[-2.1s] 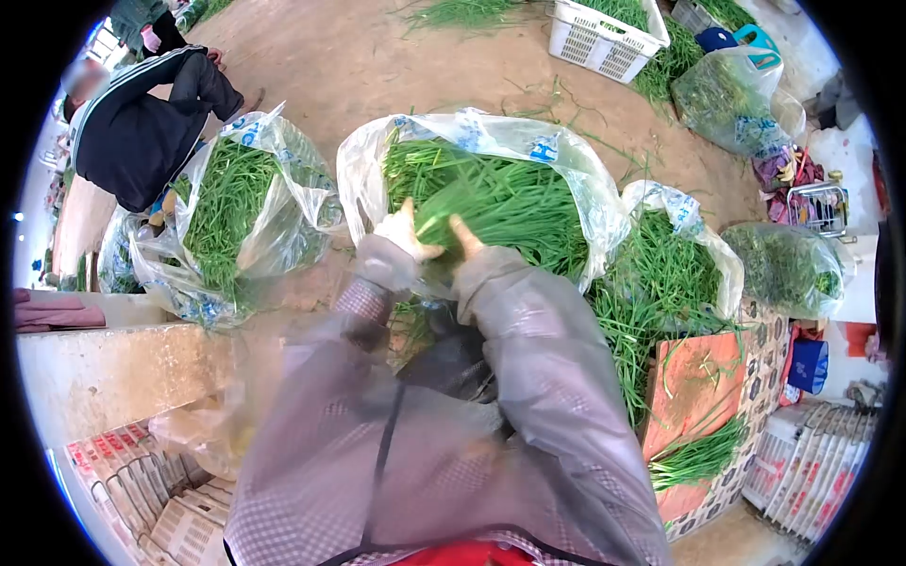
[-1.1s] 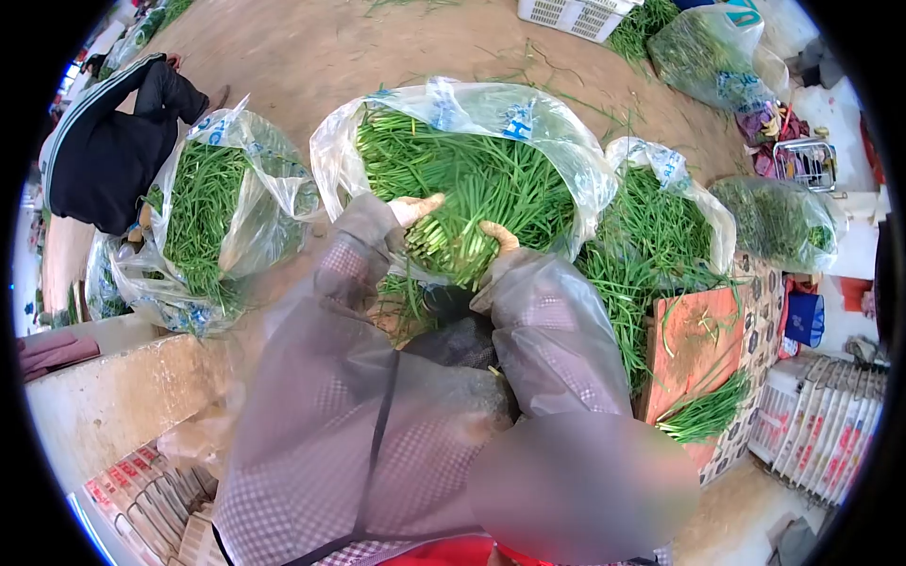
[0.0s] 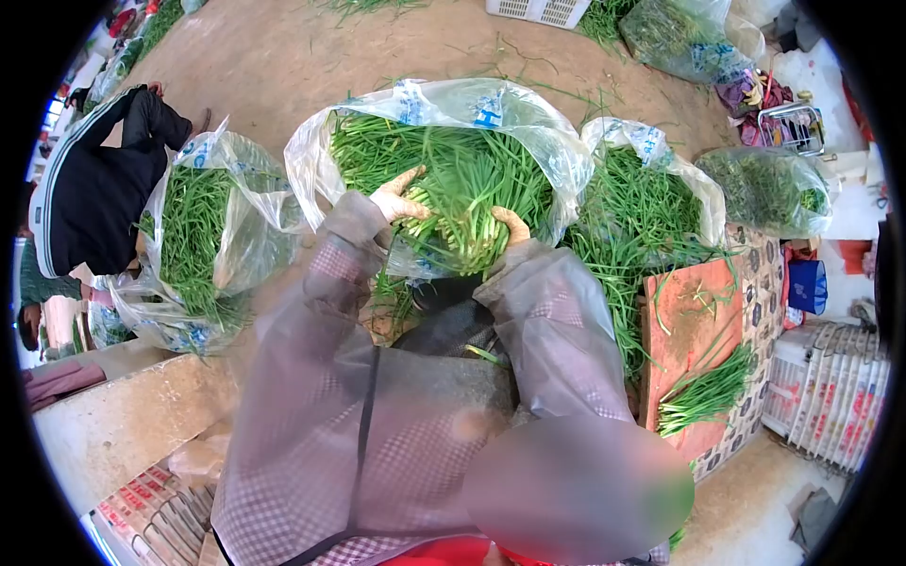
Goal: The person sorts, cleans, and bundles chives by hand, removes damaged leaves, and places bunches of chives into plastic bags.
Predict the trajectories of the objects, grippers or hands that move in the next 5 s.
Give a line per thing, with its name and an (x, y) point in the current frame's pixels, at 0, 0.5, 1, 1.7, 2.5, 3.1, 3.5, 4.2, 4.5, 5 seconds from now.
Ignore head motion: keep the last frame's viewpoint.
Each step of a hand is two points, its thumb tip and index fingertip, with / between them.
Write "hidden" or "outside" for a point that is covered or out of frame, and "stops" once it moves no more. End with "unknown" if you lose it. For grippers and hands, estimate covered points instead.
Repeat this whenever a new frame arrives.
bunch of green chives: (470, 202) (465, 194) (480, 188) (481, 193) (559, 221) (654, 259) (599, 224) (736, 265) (810, 291) (814, 358)
left hand: (425, 213)/(422, 172) (391, 205)/(378, 158) (472, 216)/(460, 224) (431, 200)/(435, 181) (431, 211)/(421, 165) (510, 351)/(564, 277) (608, 367)/(638, 300) (655, 405)/(684, 348) (689, 387)/(693, 339) (746, 438)/(793, 351)
right hand: (495, 210)/(477, 210) (497, 209)/(476, 207) (479, 203)/(464, 202) (489, 205)/(473, 200) (588, 288)/(544, 252) (605, 360)/(607, 300) (570, 373)/(642, 279) (628, 410)/(706, 293) (737, 364)/(796, 308) (771, 370)/(799, 336)

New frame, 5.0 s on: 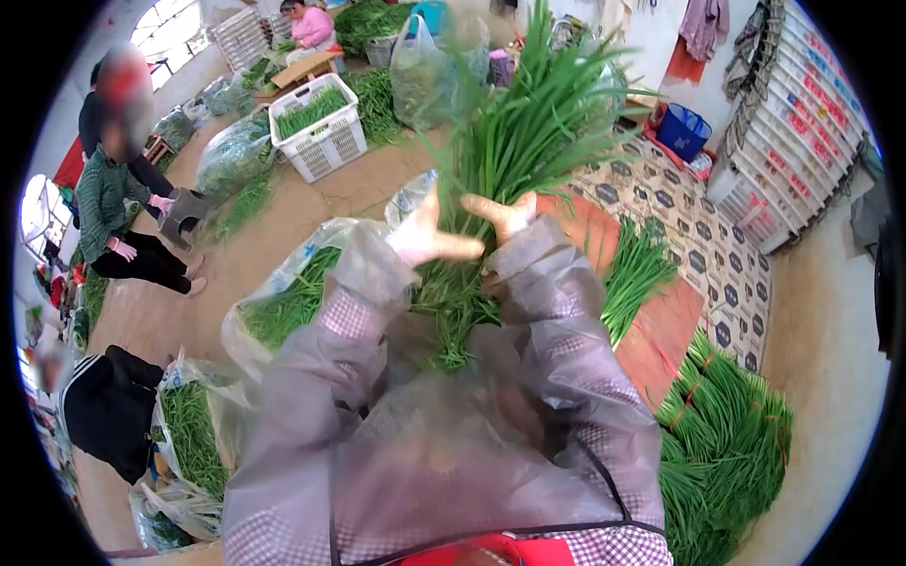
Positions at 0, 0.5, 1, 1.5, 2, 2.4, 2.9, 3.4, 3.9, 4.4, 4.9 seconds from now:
bunch of green chives: (512, 149) (546, 168) (549, 152) (463, 190) (361, 272) (337, 309) (344, 322) (347, 317) (342, 321) (320, 323) (322, 324)
left hand: (483, 248)/(468, 173) (562, 218)/(559, 221) (567, 211)/(555, 178) (491, 232)/(482, 199) (373, 318)/(389, 295) (303, 266)/(303, 256) (276, 294)/(278, 298) (282, 306)/(283, 309) (275, 303)/(275, 302) (250, 307)/(252, 304) (252, 304)/(252, 297)
right hand: (469, 201)/(484, 160) (537, 229)/(534, 193) (525, 208)/(531, 178) (467, 271)/(458, 234) (366, 330)/(347, 293) (412, 353)/(402, 318) (476, 325)/(483, 334) (385, 353)/(396, 358) (394, 351)/(393, 367) (494, 350)/(507, 324) (438, 319)/(446, 319)

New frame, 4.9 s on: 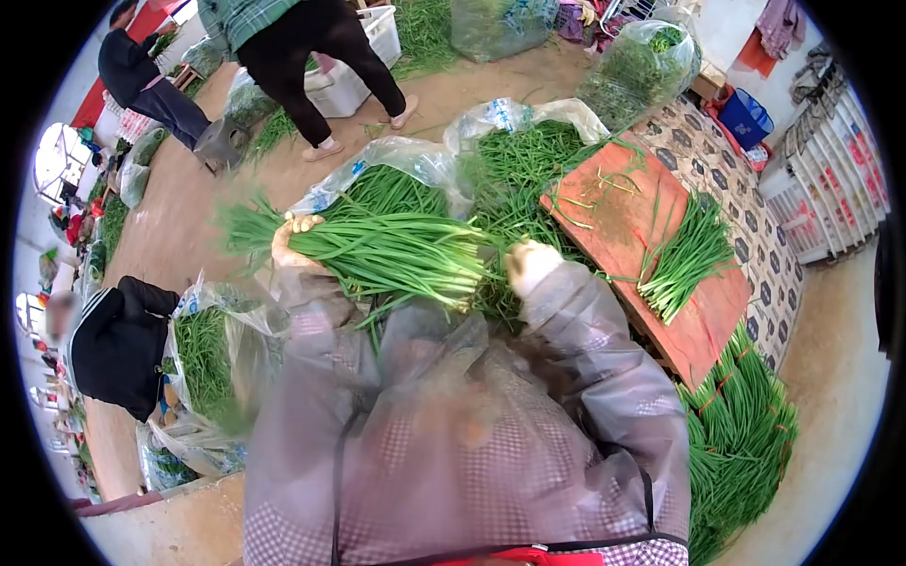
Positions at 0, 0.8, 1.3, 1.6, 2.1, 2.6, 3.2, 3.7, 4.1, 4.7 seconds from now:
bunch of green chives: (371, 250) (378, 246) (387, 244) (387, 244) (389, 245) (387, 245) (381, 255) (369, 261) (374, 270) (378, 277)
left hand: (289, 223)/(289, 216) (302, 233)/(302, 234) (312, 234)/(315, 236) (314, 238)/(315, 243) (318, 239)/(318, 243) (317, 241)/(316, 240) (299, 236)/(301, 235) (283, 241)/(284, 232) (287, 240)/(288, 231) (284, 249)/(284, 241)
right hand: (509, 259)/(516, 260) (542, 288)/(542, 287) (404, 264)/(394, 283) (504, 354)/(495, 369) (476, 254)/(476, 243) (456, 263)/(461, 236) (446, 291)/(445, 260) (552, 280)/(553, 260) (499, 295)/(497, 296) (512, 299)/(512, 294)

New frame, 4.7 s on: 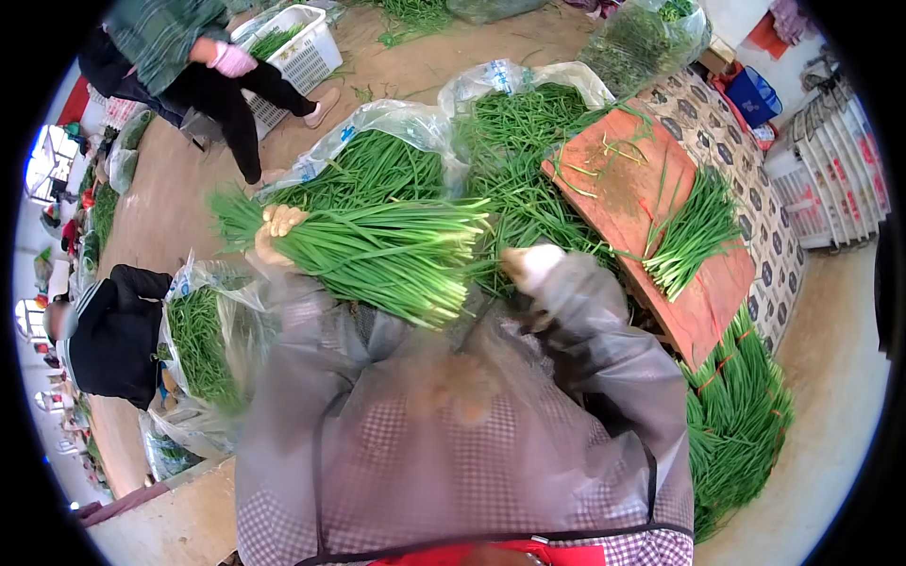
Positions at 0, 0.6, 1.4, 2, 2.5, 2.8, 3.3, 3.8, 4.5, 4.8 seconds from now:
bunch of green chives: (368, 252) (373, 255) (354, 264) (363, 248) (368, 233) (375, 230) (378, 232) (379, 227) (382, 215) (380, 215)
left hand: (267, 229)/(266, 219) (278, 225)/(279, 216) (258, 234)/(255, 227) (263, 203)/(264, 194) (278, 218)/(277, 208) (282, 212)/(282, 203) (289, 213)/(289, 204) (295, 217)/(295, 212) (301, 210)/(300, 211) (296, 208)/(296, 206)
right hand: (512, 273)/(513, 267) (485, 226)/(480, 233) (551, 258)/(544, 255) (483, 279)/(465, 270) (575, 282)/(573, 270) (508, 240)/(502, 222) (496, 197)/(490, 177) (524, 185)/(512, 193) (469, 218)/(464, 218) (472, 200)/(472, 213)

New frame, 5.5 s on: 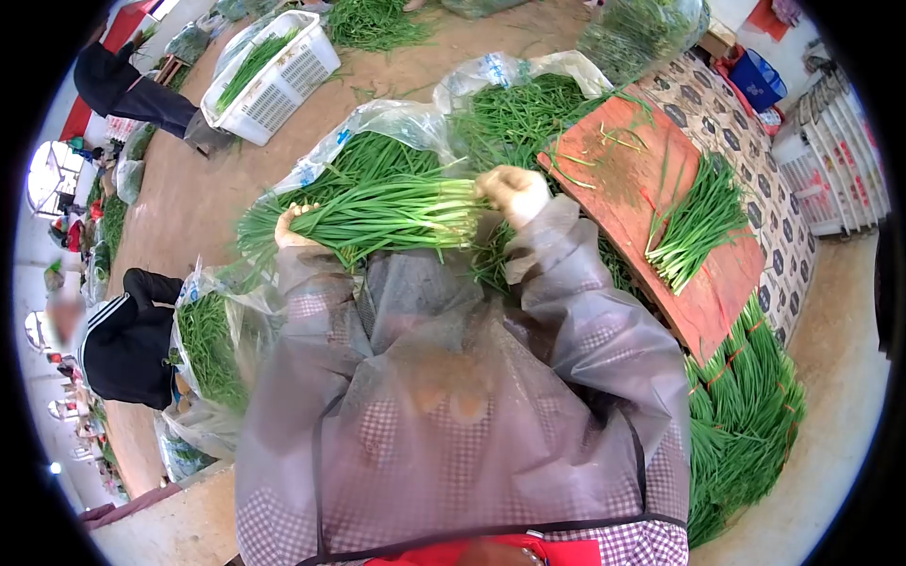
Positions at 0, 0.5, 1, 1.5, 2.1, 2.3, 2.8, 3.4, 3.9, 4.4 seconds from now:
bunch of green chives: (377, 215) (372, 210) (362, 212) (374, 210) (393, 208) (380, 217) (364, 236) (352, 252) (350, 251) (353, 241)
left hand: (293, 209)/(294, 211) (294, 213)/(297, 213) (288, 215)/(290, 219) (299, 218)/(302, 219) (315, 222)/(321, 219) (293, 223)/(293, 222) (274, 223)/(273, 216) (259, 234)/(259, 222) stops
right hand: (484, 179)/(478, 186) (462, 236)/(460, 214) (448, 189)/(442, 203) (435, 221)/(429, 222) (435, 233)/(432, 218) (446, 242)/(442, 242) (452, 279)/(434, 246) (548, 256)/(553, 231) (422, 255)/(424, 254) (550, 250)/(556, 234)

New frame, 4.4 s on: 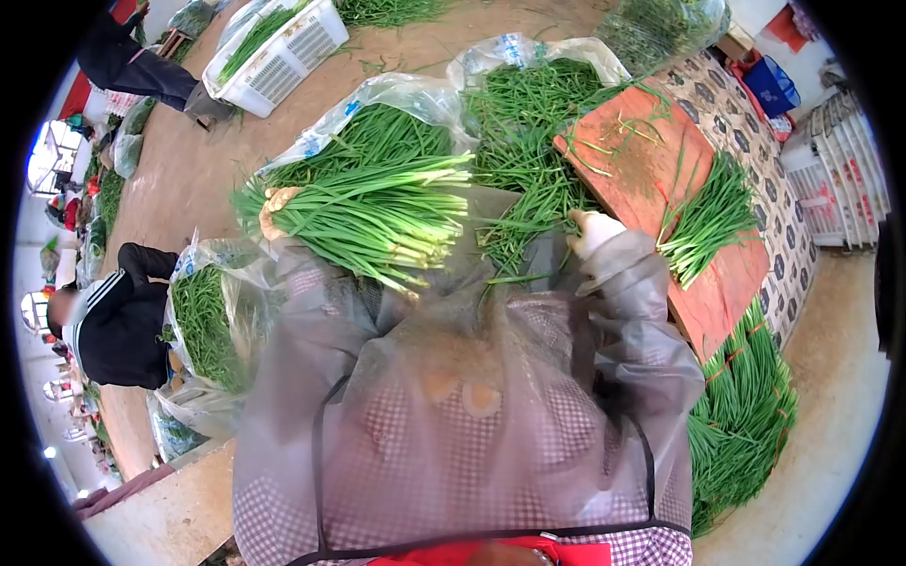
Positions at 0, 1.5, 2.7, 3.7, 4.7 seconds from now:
bunch of green chives: (360, 215) (371, 203) (376, 210) (394, 70) (404, 53)
left hand: (265, 208)/(264, 195) (279, 188)/(278, 180) (283, 189)/(283, 180) (259, 53)/(267, 54) (264, 25)/(269, 29)
right hand: (565, 235)/(571, 220) (455, 229)/(455, 220) (519, 208)/(527, 205) (553, 162)/(541, 156) (511, 198)/(512, 176)

